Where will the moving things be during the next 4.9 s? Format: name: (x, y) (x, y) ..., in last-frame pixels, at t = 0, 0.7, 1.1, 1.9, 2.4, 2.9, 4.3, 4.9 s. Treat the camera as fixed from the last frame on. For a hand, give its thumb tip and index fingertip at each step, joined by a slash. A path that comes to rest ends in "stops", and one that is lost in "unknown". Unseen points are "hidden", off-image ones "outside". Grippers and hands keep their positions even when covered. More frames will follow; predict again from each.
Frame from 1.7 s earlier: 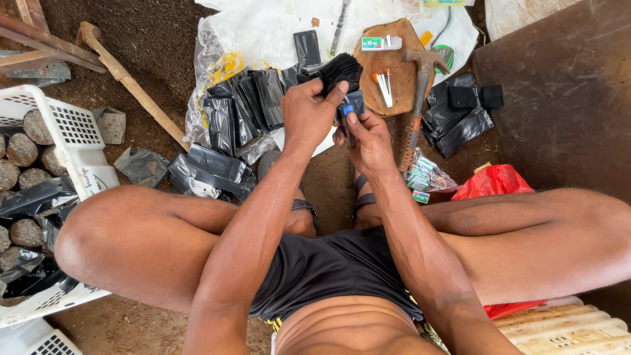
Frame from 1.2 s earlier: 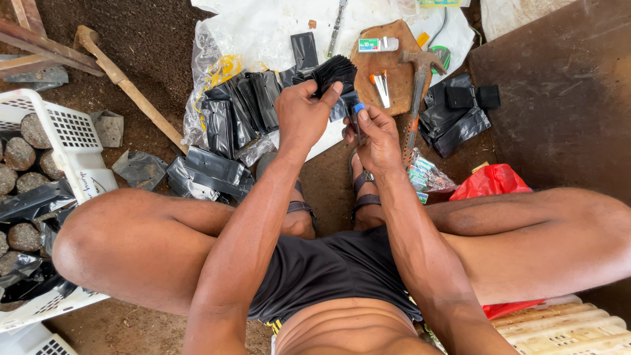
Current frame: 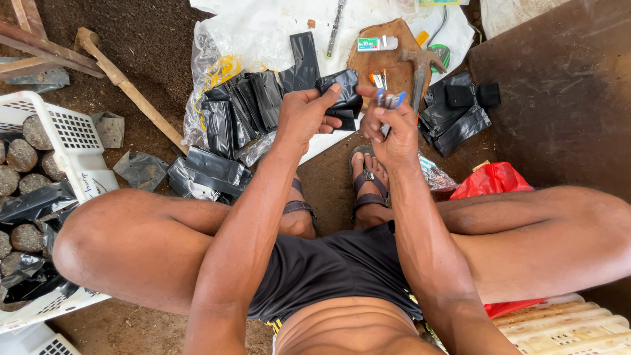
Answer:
small blue and metal stapler: (388, 105) (375, 109) (369, 112) (355, 125) (349, 128) (349, 124) (357, 118) (372, 119)
bundle of folded black plastic bags: (340, 96) (333, 93) (336, 94) (324, 71) (335, 74) (341, 74) stops
left hand: (337, 86)/(338, 104) (328, 80)/(327, 104) (332, 82)/(328, 108) (321, 65)/(322, 89) (329, 67)/(337, 77) (337, 74)/(343, 77) (335, 75)/(340, 80) (332, 72)/(342, 83)
right hand: (378, 113)/(364, 94) (353, 113)/(356, 115) (345, 119)/(353, 113) (367, 114)/(349, 115) (355, 118)/(340, 114) (356, 113)/(345, 116) (365, 108)/(352, 107) (389, 102)/(366, 104)

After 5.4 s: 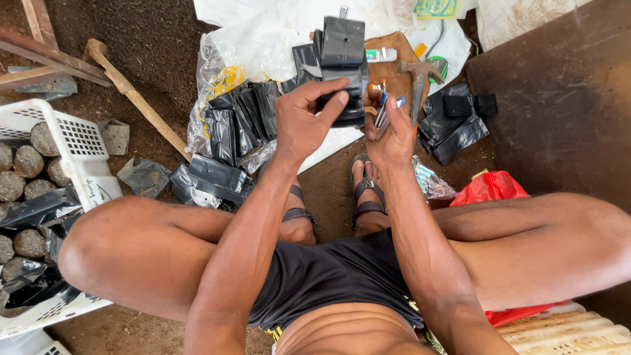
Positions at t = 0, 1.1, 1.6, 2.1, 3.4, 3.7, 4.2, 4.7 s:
small blue and metal stapler: (386, 112) (352, 91) (311, 107) (262, 129) (319, 101) (318, 98) (313, 94) (331, 84)
bundle of folded black plastic bags: (343, 79) (320, 84) (295, 114) (250, 129) (269, 102) stops
flat black plastic bag: (296, 84) (296, 84) (296, 84) (296, 84) (296, 84) (296, 84) (289, 82) (307, 72)
left hand: (345, 94)/(346, 80) (315, 113)/(313, 101) (289, 123)/(290, 123) (229, 132)/(226, 141) (245, 122)/(240, 119) (266, 130)/(263, 121) (277, 131)/(281, 116) (279, 125)/(275, 112)
right hand: (395, 99)/(375, 93) (361, 89)/(344, 76) (294, 123)/(296, 113) (255, 147)/(251, 127) (303, 106)/(311, 105) (305, 101)/(310, 104) (298, 99)/(306, 100) (314, 86)/(321, 87)

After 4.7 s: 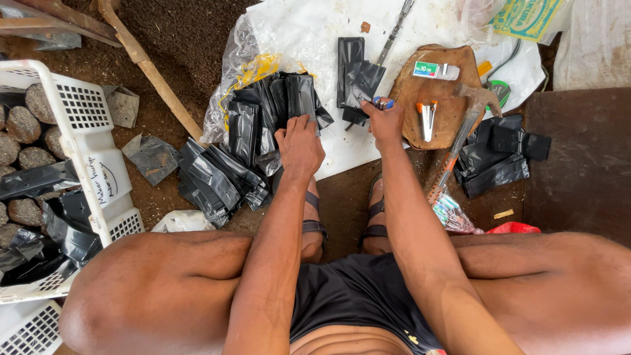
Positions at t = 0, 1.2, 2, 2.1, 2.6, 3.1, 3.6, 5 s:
small blue and metal stapler: (383, 104) (422, 131) (375, 161) (378, 162) (383, 156) (409, 148) (420, 150) (417, 151)
flat black plastic bag: (362, 90) (383, 105) (342, 141) (343, 140) (340, 118) (348, 112) (373, 143) (376, 139)
left hand: (316, 141)/(314, 126) (386, 125)/(376, 139) (339, 135)/(339, 148) (340, 134)/(342, 146) (348, 126)/(349, 131) (362, 127)/(358, 120) (369, 154)/(325, 123) (379, 156)/(378, 138)
right hand: (363, 102)/(370, 104) (395, 132)/(408, 111) (353, 169)/(359, 169) (354, 168)/(358, 170) (360, 158)/(365, 157) (381, 146)/(384, 146) (401, 160)/(410, 164) (395, 164)/(403, 157)

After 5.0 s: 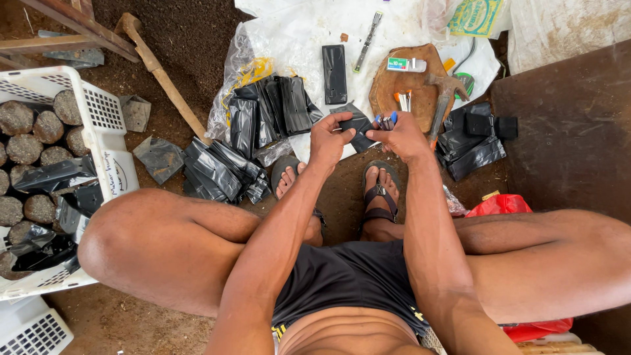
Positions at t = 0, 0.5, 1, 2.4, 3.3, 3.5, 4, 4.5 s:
small blue and metal stapler: (385, 121) (393, 113) (410, 106) (414, 113) (432, 116) stops
flat black plastic bag: (354, 125) (357, 117) (369, 111) (375, 97) (400, 116) (399, 120) (403, 119) (400, 113)
left hand: (353, 131)/(352, 116) (352, 108)/(350, 98) (363, 108)/(362, 96) (384, 117)/(381, 111) (398, 108)/(398, 109) (399, 111)/(396, 111) (398, 111)/(394, 111) (396, 109)/(393, 102)
right hand: (368, 135)/(374, 129) (371, 117)/(378, 122) (395, 103)/(394, 110) (386, 112)/(390, 113) (407, 112)/(409, 112) (409, 111)/(410, 118) (414, 114)/(418, 120) (404, 119)/(411, 109)

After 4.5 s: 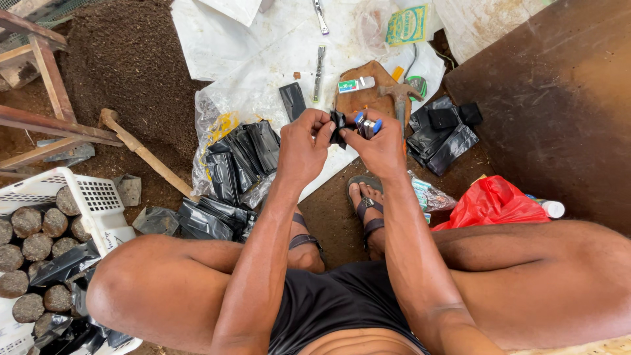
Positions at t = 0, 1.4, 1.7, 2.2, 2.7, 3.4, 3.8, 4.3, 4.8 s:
small blue and metal stapler: (368, 124) (382, 126) (371, 127) (369, 128) (367, 128) (359, 132) (349, 129) (342, 137) (346, 141)
flat black plastic bag: (338, 128) (339, 119) (317, 106) (318, 118) (322, 125) (319, 118) (302, 108) (306, 109) (315, 113)
left hand: (332, 126)/(329, 122) (319, 116)/(311, 108) (317, 117)/(306, 94) (314, 123)/(316, 111) (315, 125)/(319, 117) (308, 116)/(308, 107) (289, 107)/(290, 97) (296, 109)/(297, 100) (305, 112)/(305, 102)
right hand: (344, 132)/(347, 122) (348, 129)/(356, 118) (358, 128)/(350, 121) (344, 124)/(346, 127) (344, 130)/(348, 130) (338, 136)/(344, 132) (351, 133)/(340, 118) (346, 144)/(341, 125) (347, 148)/(343, 124)

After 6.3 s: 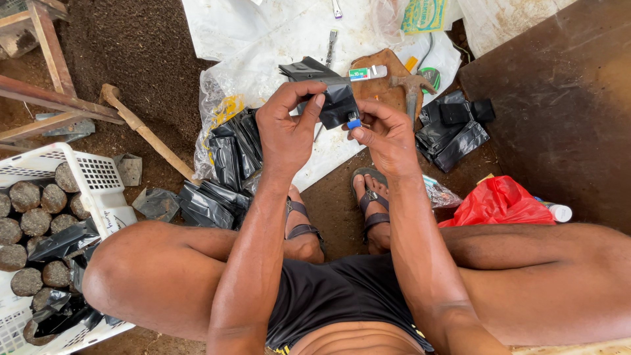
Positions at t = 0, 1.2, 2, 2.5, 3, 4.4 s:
small blue and metal stapler: (354, 123) (353, 131) (351, 129) (389, 124) (389, 124) (363, 121)
flat black plastic bag: (328, 95) (343, 104) (345, 103) (344, 111) (340, 106) (345, 104)
left hand: (322, 97)/(323, 87) (333, 103)/(333, 93) (333, 103)/(334, 92) (331, 104)/(332, 94) (336, 109)/(332, 97) (340, 108)/(335, 97)
right hand: (353, 134)/(355, 105) (356, 138)/(352, 118) (351, 137)/(352, 121) (359, 127)/(365, 122) (367, 131)/(356, 110) (365, 127)/(360, 116)

